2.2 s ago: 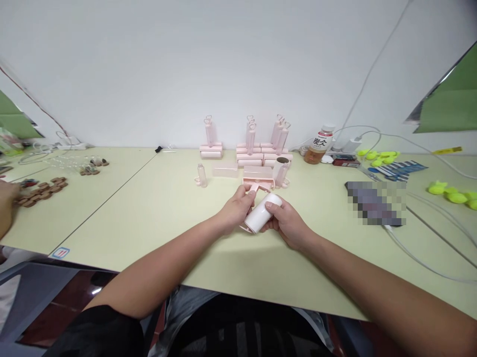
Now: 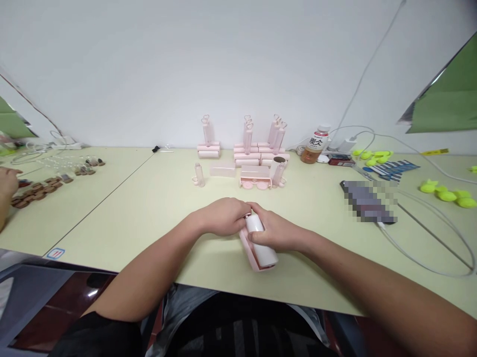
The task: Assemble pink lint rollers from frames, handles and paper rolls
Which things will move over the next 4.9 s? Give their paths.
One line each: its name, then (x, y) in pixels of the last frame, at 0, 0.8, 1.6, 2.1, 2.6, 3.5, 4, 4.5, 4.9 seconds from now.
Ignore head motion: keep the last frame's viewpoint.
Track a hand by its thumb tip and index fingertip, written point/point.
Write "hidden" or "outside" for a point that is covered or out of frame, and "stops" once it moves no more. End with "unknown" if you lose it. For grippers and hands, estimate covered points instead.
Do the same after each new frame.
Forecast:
white paper roll: (261, 242) (259, 244) (258, 235) (266, 225) (263, 226) (263, 227) (263, 218) (268, 209) (264, 211)
pink roller frame: (250, 249) (248, 252) (245, 240) (254, 233) (253, 235) (254, 236) (254, 225) (262, 217) (263, 224)
left hand: (242, 222)/(245, 227) (240, 223)/(247, 228) (243, 223)/(254, 219) (261, 216)/(260, 215) (260, 216)/(257, 216) (263, 219)/(263, 210) (257, 201)/(254, 195) (205, 174)/(191, 164) (206, 180)/(201, 179)
right hand: (252, 237)/(241, 210) (251, 239)/(242, 217) (247, 234)/(250, 194) (255, 225)/(255, 194) (251, 223)/(253, 196) (248, 225)/(250, 193) (251, 217)/(257, 190) (260, 208)/(261, 193) (261, 212)/(259, 198)

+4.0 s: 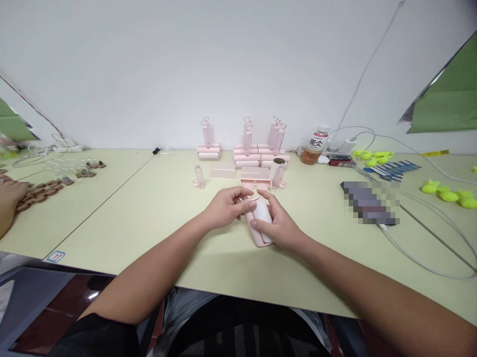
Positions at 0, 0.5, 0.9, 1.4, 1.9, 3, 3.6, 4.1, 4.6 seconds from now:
white paper roll: (263, 220) (268, 210) (264, 213) (267, 216) (269, 218) (269, 218) hidden hidden hidden
pink roller frame: (254, 227) (262, 218) (264, 226) stops
pink roller handle: (199, 177) (199, 177) (200, 174) (249, 196) (268, 194) (259, 206) stops
left hand: (257, 203)/(254, 197) (205, 176)/(191, 166) (206, 181)/(202, 181) (244, 206)/(241, 204) (246, 197)/(241, 190) (249, 195)/(240, 210) (247, 188)/(239, 203) (248, 185)/(242, 200) (245, 190)/(242, 202)
right hand: (251, 219)/(257, 191) (260, 209)/(261, 194) (262, 214)/(260, 199) (257, 214)/(257, 194) (276, 198)/(278, 192) (264, 216)/(257, 205) (260, 217)/(252, 206) stops

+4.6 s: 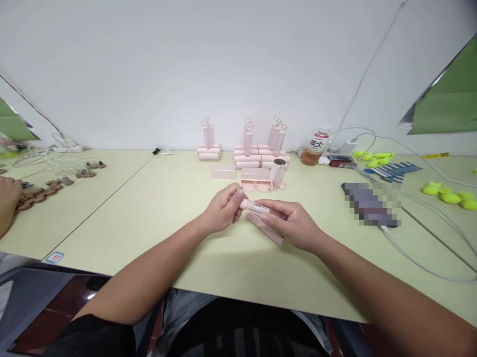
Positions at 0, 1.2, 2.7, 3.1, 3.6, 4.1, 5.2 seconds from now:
white paper roll: hidden (268, 211) (283, 200) (277, 203) (282, 205) (298, 184) (247, 186)
pink roller frame: (265, 228) (261, 218) (271, 203) (267, 209) (269, 207) (287, 194) (251, 198)
pink roller handle: (256, 208) (249, 199) (255, 207) (253, 211) (252, 210) (265, 203) (260, 233)
translucent pink roller cover: (223, 174) (223, 174) (223, 174) (223, 174) (223, 174) (223, 174) (216, 186)
left hand: (246, 191)/(242, 203) (246, 208)/(245, 202) (251, 210)/(253, 213) (253, 214)/(253, 219) (256, 213)/(255, 215) (267, 202)/(273, 202) (217, 194)/(217, 178)
right hand: (260, 217)/(251, 204) (262, 222)/(259, 199) (273, 198)/(275, 186) (267, 202)/(267, 188) (289, 184)/(266, 185) (262, 207)/(250, 199) (251, 220)/(245, 219)

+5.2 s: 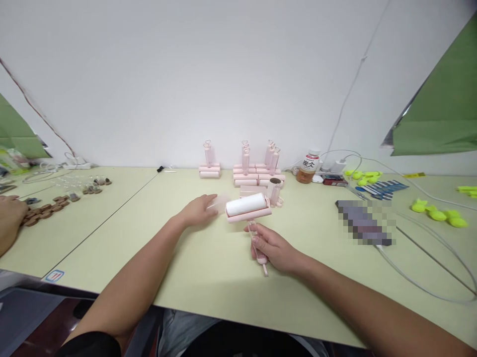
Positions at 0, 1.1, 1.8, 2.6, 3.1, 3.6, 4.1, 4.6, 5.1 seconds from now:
white paper roll: (246, 204) (239, 212) hidden hidden hidden hidden hidden hidden hidden
pink roller frame: (250, 215) (244, 223) (251, 216) (207, 181) stops
pink roller handle: (259, 251) (262, 254) (263, 258) (203, 162) (207, 160) stops
translucent pink roller cover: (217, 203) (237, 211) (245, 206) (207, 179) hidden hidden hidden hidden hidden
white paper roll: (274, 189) (274, 189) (274, 189) (274, 189) (274, 189) (272, 188) (264, 165) (238, 218) (241, 222)
round pink end cap: (261, 205) (261, 205) (261, 205) (261, 205) (261, 205) (261, 205) (260, 206) (261, 224) (267, 227)
left hand: (218, 211)/(218, 196) (235, 220)/(242, 207) (258, 242)/(258, 235) (207, 173)/(205, 166) (207, 165)/(200, 157) (267, 186)/(277, 182) (257, 159)/(257, 162) (244, 213)/(238, 201) (249, 232)/(250, 213)
right hand: (250, 238)/(245, 236) (251, 240)/(247, 246) (263, 232)/(254, 247) (251, 240)/(248, 244) (249, 242)/(247, 244) (248, 242)/(248, 243) (258, 222)/(255, 213) (257, 227)/(256, 223) (267, 228)/(266, 231)

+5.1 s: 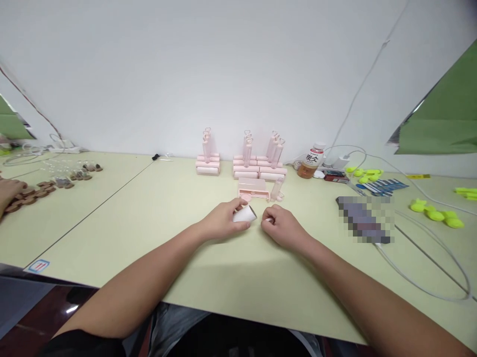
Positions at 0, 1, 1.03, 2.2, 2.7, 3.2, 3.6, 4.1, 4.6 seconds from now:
white paper roll: (243, 215) (247, 217) (247, 217) (238, 201) (230, 201) (231, 197) (231, 195) (239, 200) (240, 201)
round pink end cap: (266, 220) (259, 214) (259, 214) (244, 195) (217, 188) hidden hidden hidden hidden
round pink end cap: hidden hidden hidden hidden hidden hidden (248, 206) (255, 200) (257, 203)
left hand: (247, 225)/(249, 206) (256, 227)/(258, 210) (256, 227)/(258, 210) (244, 207)/(240, 186) (225, 185)/(214, 188) (221, 186)/(216, 186) (219, 187)/(220, 189) (228, 190)/(228, 193) (231, 191)/(229, 194)
right hand: (265, 221)/(264, 225) (260, 216)/(251, 203) (260, 216)/(251, 202) (245, 235)/(250, 198) (243, 214)/(239, 209) (246, 215)/(244, 209) (249, 208)/(246, 211) (255, 199)/(255, 193) (256, 195)/(252, 193)

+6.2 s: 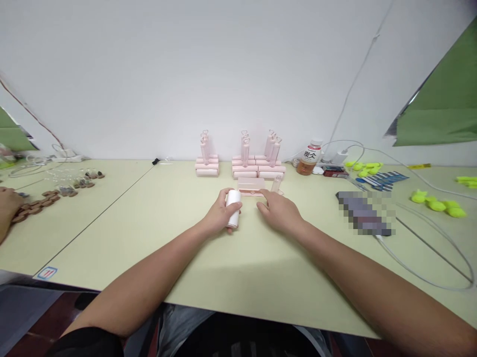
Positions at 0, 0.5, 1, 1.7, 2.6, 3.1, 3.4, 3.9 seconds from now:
pink roller frame: (253, 193) (253, 193) (245, 201) (251, 203) (247, 201) (246, 205) (248, 206) (252, 205)
left hand: (241, 203)/(236, 192) (237, 202)/(232, 191) (237, 206)/(233, 196) (239, 205)/(226, 189) (239, 205)/(226, 180) (239, 197)/(233, 187) (241, 198)/(233, 186) (244, 198)/(235, 180)
right hand: (260, 203)/(258, 193) (264, 204)/(265, 198) (252, 211)/(253, 208) (252, 209)/(248, 203) (245, 215)/(240, 193) (239, 219)/(236, 204) (240, 223)/(239, 203) (239, 221)/(239, 201)

